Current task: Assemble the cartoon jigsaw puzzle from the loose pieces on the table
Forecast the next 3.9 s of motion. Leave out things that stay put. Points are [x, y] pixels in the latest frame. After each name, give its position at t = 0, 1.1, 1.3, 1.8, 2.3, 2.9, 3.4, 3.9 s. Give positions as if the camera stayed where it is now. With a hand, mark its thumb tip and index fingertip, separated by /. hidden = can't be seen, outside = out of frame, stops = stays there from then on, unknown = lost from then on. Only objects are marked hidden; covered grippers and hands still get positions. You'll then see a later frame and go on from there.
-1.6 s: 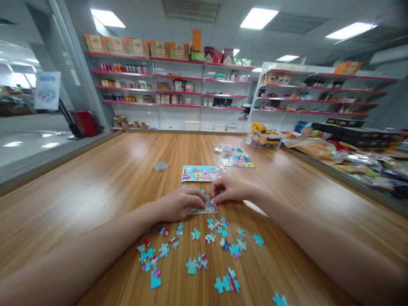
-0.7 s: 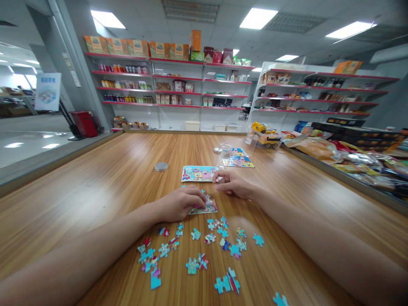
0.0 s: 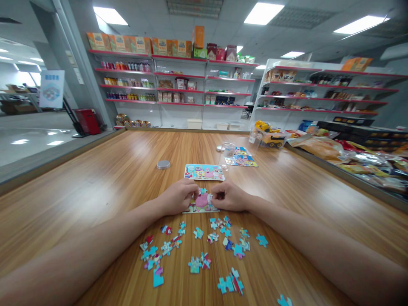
left hand: [189, 195]/[195, 199] [180, 188]/[186, 196] [181, 189]/[188, 197] [184, 191]/[190, 199] [187, 192]/[198, 198] [182, 188]/[192, 192] [183, 189]/[192, 193] [189, 193]/[199, 198]
right hand: [215, 203]/[223, 203] [212, 206]/[219, 205] [213, 206]/[220, 206] [210, 194]/[215, 197] [207, 201]/[211, 206] [213, 200]/[221, 203] [211, 199]/[214, 202] [212, 200]/[221, 203]

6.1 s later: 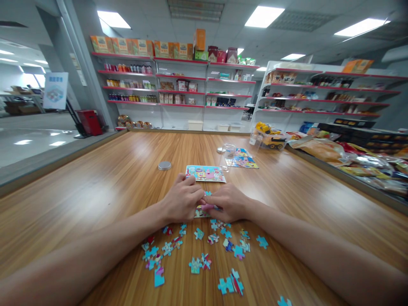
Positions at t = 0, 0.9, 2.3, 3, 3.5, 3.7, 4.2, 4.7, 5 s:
left hand: [201, 200]/[196, 204] [209, 212]/[211, 212] [179, 176]/[186, 173] [179, 179]/[185, 165] [179, 172]/[184, 174] [177, 178]/[185, 173] [174, 183]/[188, 181] [187, 189]/[194, 193] [185, 184]/[192, 185]
right hand: [209, 208]/[208, 208] [212, 208]/[194, 204] [224, 177]/[218, 180] [225, 178]/[215, 170] [224, 177]/[219, 178] [222, 174]/[217, 172] [226, 182]/[212, 183] [217, 191]/[208, 193] [217, 190]/[207, 189]

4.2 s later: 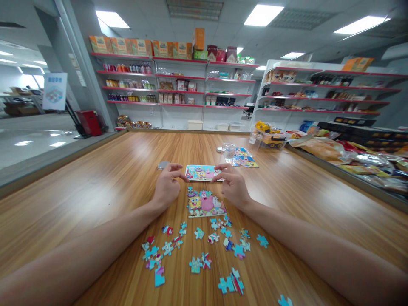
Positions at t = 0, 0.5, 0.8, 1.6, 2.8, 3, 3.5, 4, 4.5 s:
left hand: [174, 182]/[188, 180] [187, 189]/[194, 192] [185, 183]/[192, 184] [189, 185]/[192, 187] [193, 195]/[204, 199] stops
right hand: [226, 181]/[212, 182] [218, 190]/[208, 192] [217, 189]/[207, 188] [212, 191]/[208, 192] stops

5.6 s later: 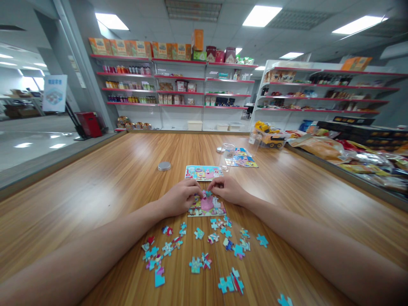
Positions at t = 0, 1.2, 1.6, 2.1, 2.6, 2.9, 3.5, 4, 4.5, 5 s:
small turquoise puzzle piece: [184, 226] [179, 225] [179, 225] [176, 221] [176, 210] [176, 209] [177, 207] [174, 214] stops
left hand: [192, 196]/[204, 199] [182, 226]/[203, 190] [177, 225]/[200, 187] [177, 219]/[198, 185] [179, 210]/[177, 203] [177, 209]/[175, 202] [176, 206]/[179, 203] [177, 211]/[179, 206] [194, 210]/[203, 201] [193, 211]/[200, 202]

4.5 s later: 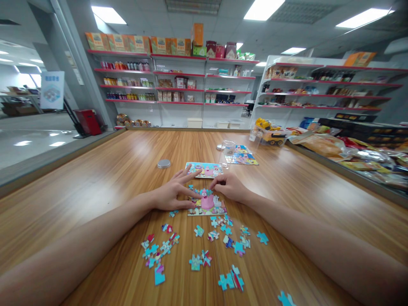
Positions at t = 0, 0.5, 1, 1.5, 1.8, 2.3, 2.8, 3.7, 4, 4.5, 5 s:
left hand: [194, 208]/[203, 198] [193, 209]/[200, 199] [192, 208]/[199, 199] [192, 208]/[199, 200] [193, 208]/[198, 200] [191, 207]/[199, 199] [191, 207]/[199, 199] [188, 189]/[196, 187] [186, 191]/[190, 192] [190, 198]/[192, 200] [192, 206]/[193, 207]
right hand: [216, 187]/[209, 190] [216, 188]/[209, 190] [217, 191]/[208, 195] [216, 193]/[209, 198] [216, 193]/[209, 198] [215, 193]/[210, 198] [216, 193]/[210, 198] [223, 196]/[230, 190] [226, 199]/[234, 196] [223, 199]/[232, 196] [227, 223]/[216, 219]

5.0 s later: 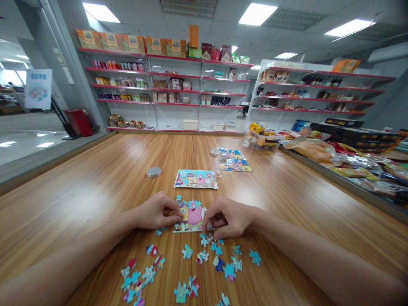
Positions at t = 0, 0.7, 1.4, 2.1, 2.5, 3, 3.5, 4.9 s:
turquoise patterned puzzle piece: [210, 237] [211, 232] [214, 240] [204, 205] stops
left hand: [180, 221]/[182, 222] [181, 221]/[181, 222] [180, 222]/[181, 223] [180, 219]/[183, 218] [183, 230]/[198, 218] stops
right hand: [216, 241]/[206, 236] [214, 241]/[210, 238] [215, 244]/[214, 238] [206, 202]/[205, 202] [210, 198]/[204, 201] [206, 203]/[201, 204] [205, 204]/[200, 204] [209, 198]/[204, 201]

